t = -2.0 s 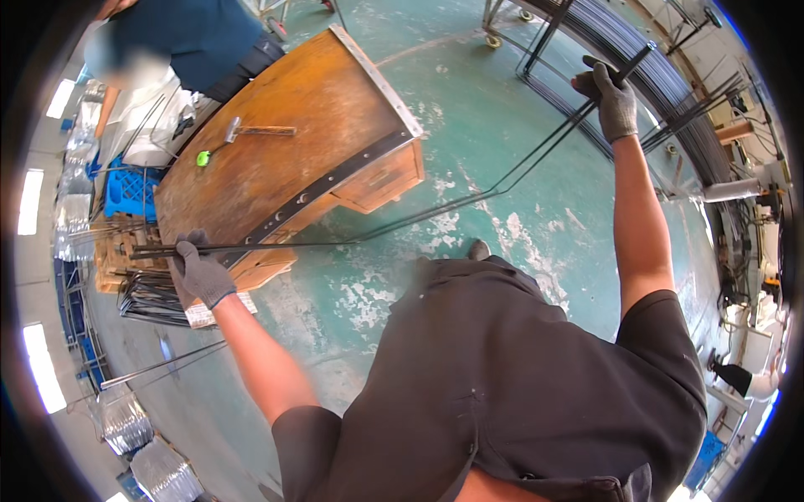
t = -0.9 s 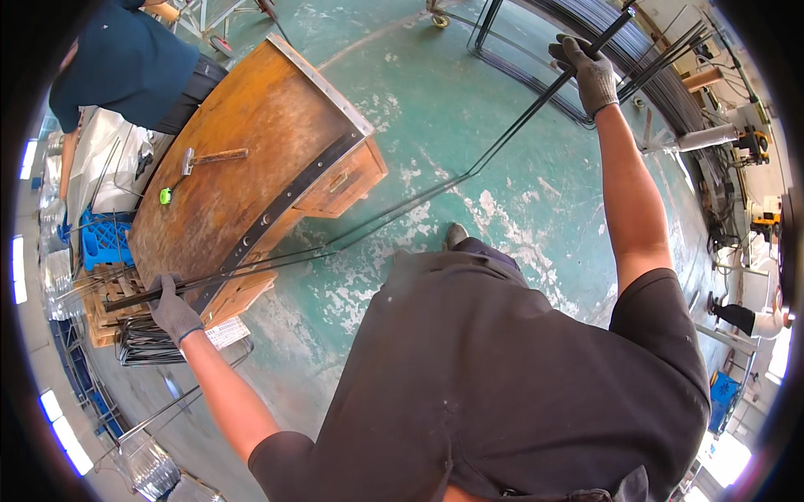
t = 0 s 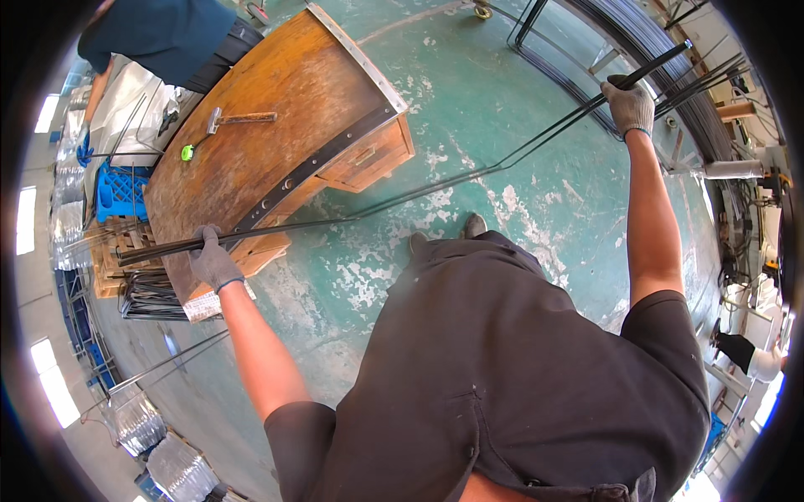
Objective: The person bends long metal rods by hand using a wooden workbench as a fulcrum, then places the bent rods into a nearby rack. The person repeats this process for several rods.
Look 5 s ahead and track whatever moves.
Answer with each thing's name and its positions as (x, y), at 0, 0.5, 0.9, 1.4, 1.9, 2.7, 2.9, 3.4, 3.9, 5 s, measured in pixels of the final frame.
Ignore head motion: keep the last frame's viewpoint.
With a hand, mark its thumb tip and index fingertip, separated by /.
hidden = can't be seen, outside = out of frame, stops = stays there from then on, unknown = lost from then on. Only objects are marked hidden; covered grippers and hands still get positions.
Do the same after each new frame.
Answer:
pair of long black U-bent metal rods: (423, 191) (431, 188) (431, 183) (443, 178) (456, 171) (479, 154) (478, 148) (485, 123) (492, 113) (450, 133)
left hand: (208, 228)/(209, 228) (204, 227)/(204, 227) (209, 225)/(210, 224) (233, 217)/(234, 216) (246, 223)/(245, 223) (249, 227)/(250, 224) (252, 227)/(255, 225) (250, 217)/(254, 218) (255, 203)/(260, 204) (277, 199)/(276, 203)
right hand: (606, 83)/(609, 81) (624, 79)/(629, 78) (635, 80)/(641, 81) (633, 97)/(639, 103) (643, 104)/(644, 108) (628, 102)/(628, 106) (628, 102)/(629, 106) (626, 96)/(626, 96) (631, 98)/(632, 96) (621, 105)/(625, 111)

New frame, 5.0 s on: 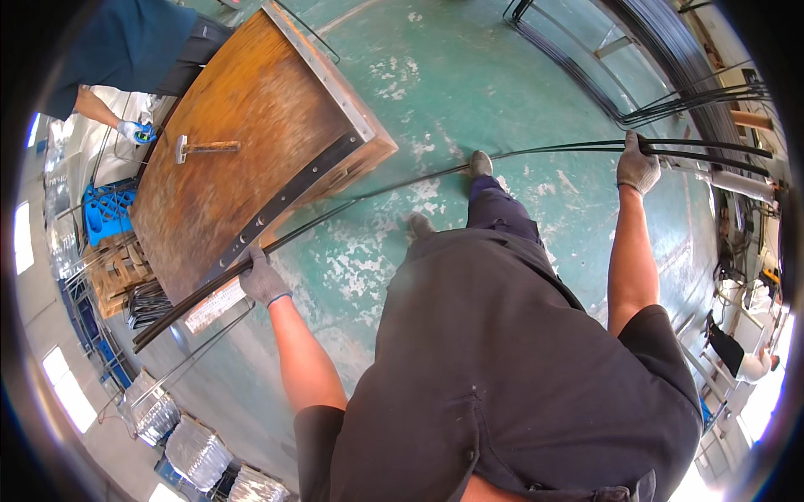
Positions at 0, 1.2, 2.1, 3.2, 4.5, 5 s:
pair of long black U-bent metal rods: (421, 178) (422, 177) (452, 172) (430, 182) (463, 211) (450, 225)
left hand: (252, 245)/(252, 246) (265, 242)/(267, 241) (267, 246)/(272, 248) (239, 309)/(242, 308) (211, 346)/(220, 345) (222, 332)/(228, 332)
right hand: (630, 131)/(634, 136) (623, 127)/(624, 133) (599, 133)/(600, 134) (545, 174)/(542, 171) (561, 235)/(564, 220) (568, 213)/(571, 207)

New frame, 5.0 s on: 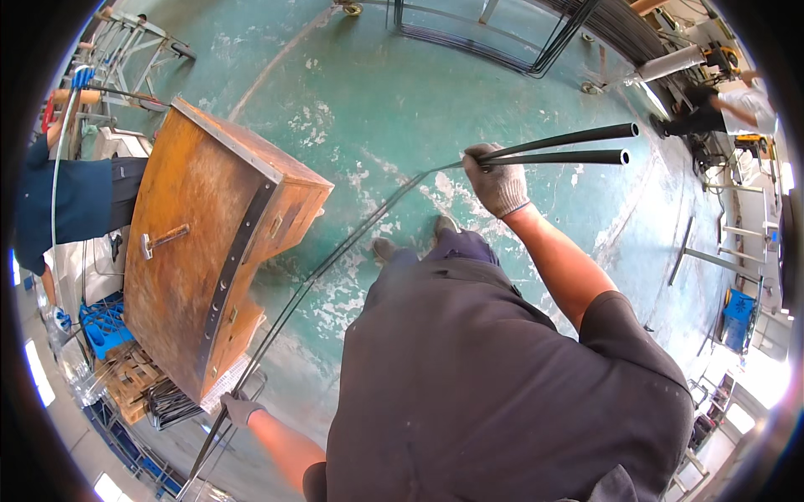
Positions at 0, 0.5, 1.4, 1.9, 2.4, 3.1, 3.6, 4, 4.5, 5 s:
pair of long black U-bent metal rods: (368, 223) (341, 239) (330, 223) (336, 218) (333, 216) (330, 214) (326, 215) (331, 218) (327, 215) (323, 213)
left hand: (220, 394)/(227, 394) (214, 380)/(219, 380) (201, 375)/(206, 374) (201, 376)/(207, 377) (208, 383)/(213, 383) (205, 379)/(212, 379) (202, 378)/(208, 379) (203, 377)/(208, 377) (201, 376)/(206, 377) (204, 385)/(207, 386)
right hand: (468, 161)/(471, 154) (465, 142)/(469, 135) (453, 140)/(458, 125) (423, 159)/(442, 147) (446, 146)/(464, 146) (440, 139)/(440, 135) (405, 174)/(403, 158) (362, 220)/(349, 182) (392, 147)/(391, 137) (467, 99)/(471, 97)

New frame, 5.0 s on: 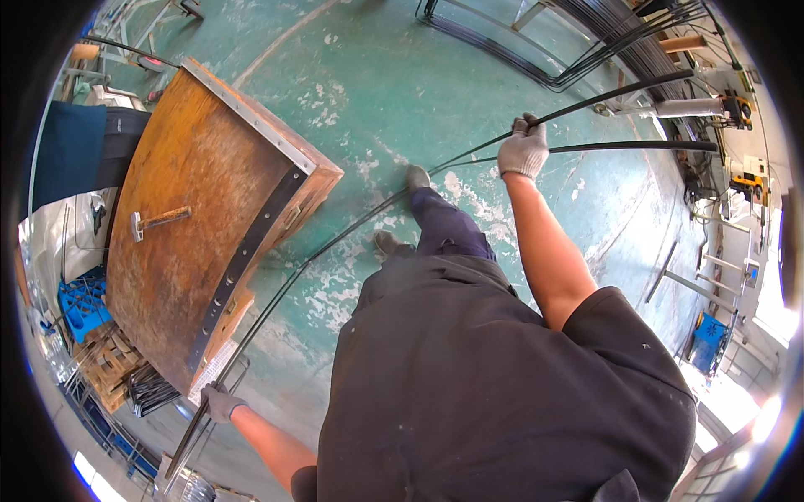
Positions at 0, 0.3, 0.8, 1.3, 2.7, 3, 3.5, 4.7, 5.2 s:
right hand: (522, 120)/(525, 118) (541, 120)/(542, 118) (489, 182)/(502, 169) (520, 192)/(541, 153) (503, 177)/(503, 178) (490, 181)/(491, 183) (477, 181)/(478, 180) (473, 177)/(478, 178) (482, 187)/(494, 157)

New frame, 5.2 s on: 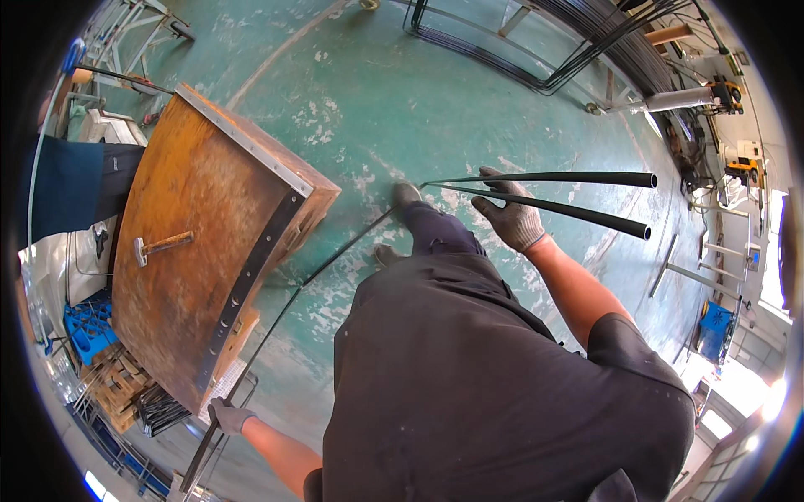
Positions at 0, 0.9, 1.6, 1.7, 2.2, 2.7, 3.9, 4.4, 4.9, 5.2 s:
pair of long black U-bent metal rods: (359, 235) (343, 252) (333, 267) (327, 273) (314, 288) (312, 294) (305, 301) (295, 304) (300, 299) (300, 298)
left hand: (212, 399)/(211, 402) (210, 395)/(210, 397) (223, 406)/(218, 407) (223, 405)/(217, 405) (213, 400)/(208, 398) (212, 403)/(206, 401) (217, 403)/(216, 402) (219, 400)/(216, 398) (236, 390)/(237, 387) (240, 381)/(241, 379)
right hand: (475, 201)/(486, 170) (476, 179)/(478, 172) (479, 176)/(478, 171) (480, 174)/(480, 169) (482, 169)/(481, 164) (486, 174)/(484, 168) (491, 174)/(487, 170) (482, 181)/(480, 176) (479, 187)/(477, 182) (478, 189)/(475, 183)

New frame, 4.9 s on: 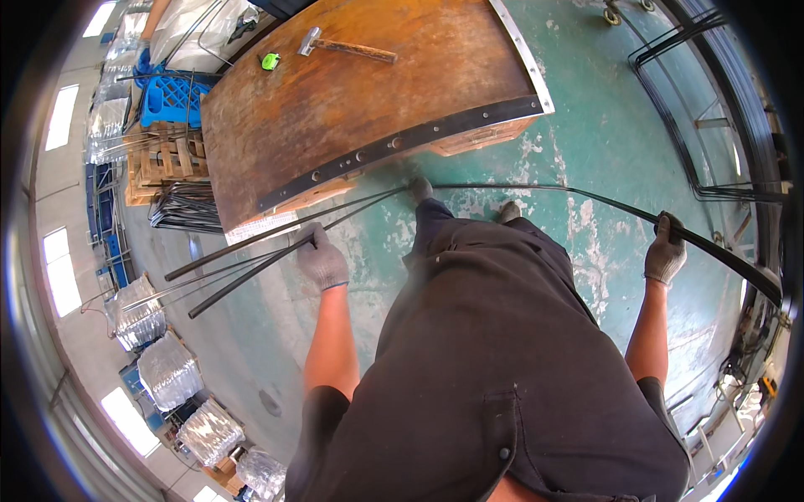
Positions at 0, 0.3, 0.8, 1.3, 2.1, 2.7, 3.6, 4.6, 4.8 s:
pair of long black U-bent metal rods: (486, 186) (488, 186) (488, 187) (486, 189) (489, 186) (485, 186) (470, 189) (495, 182) (477, 175)
left hand: (316, 227)/(317, 226) (334, 221)/(336, 220) (371, 220)/(372, 218) (312, 224)/(315, 225) (389, 215)/(390, 212) (324, 222)/(325, 222) (315, 213)/(306, 209) (266, 184)/(268, 184) (257, 191)/(260, 193)
right hand: (667, 218)/(664, 214) (665, 219)/(663, 214) (664, 219)/(661, 215) (666, 215)/(665, 211) (665, 218)/(663, 214) (667, 214)/(666, 209) (672, 209)/(672, 206) (664, 166)/(665, 163) (638, 140)/(640, 138)

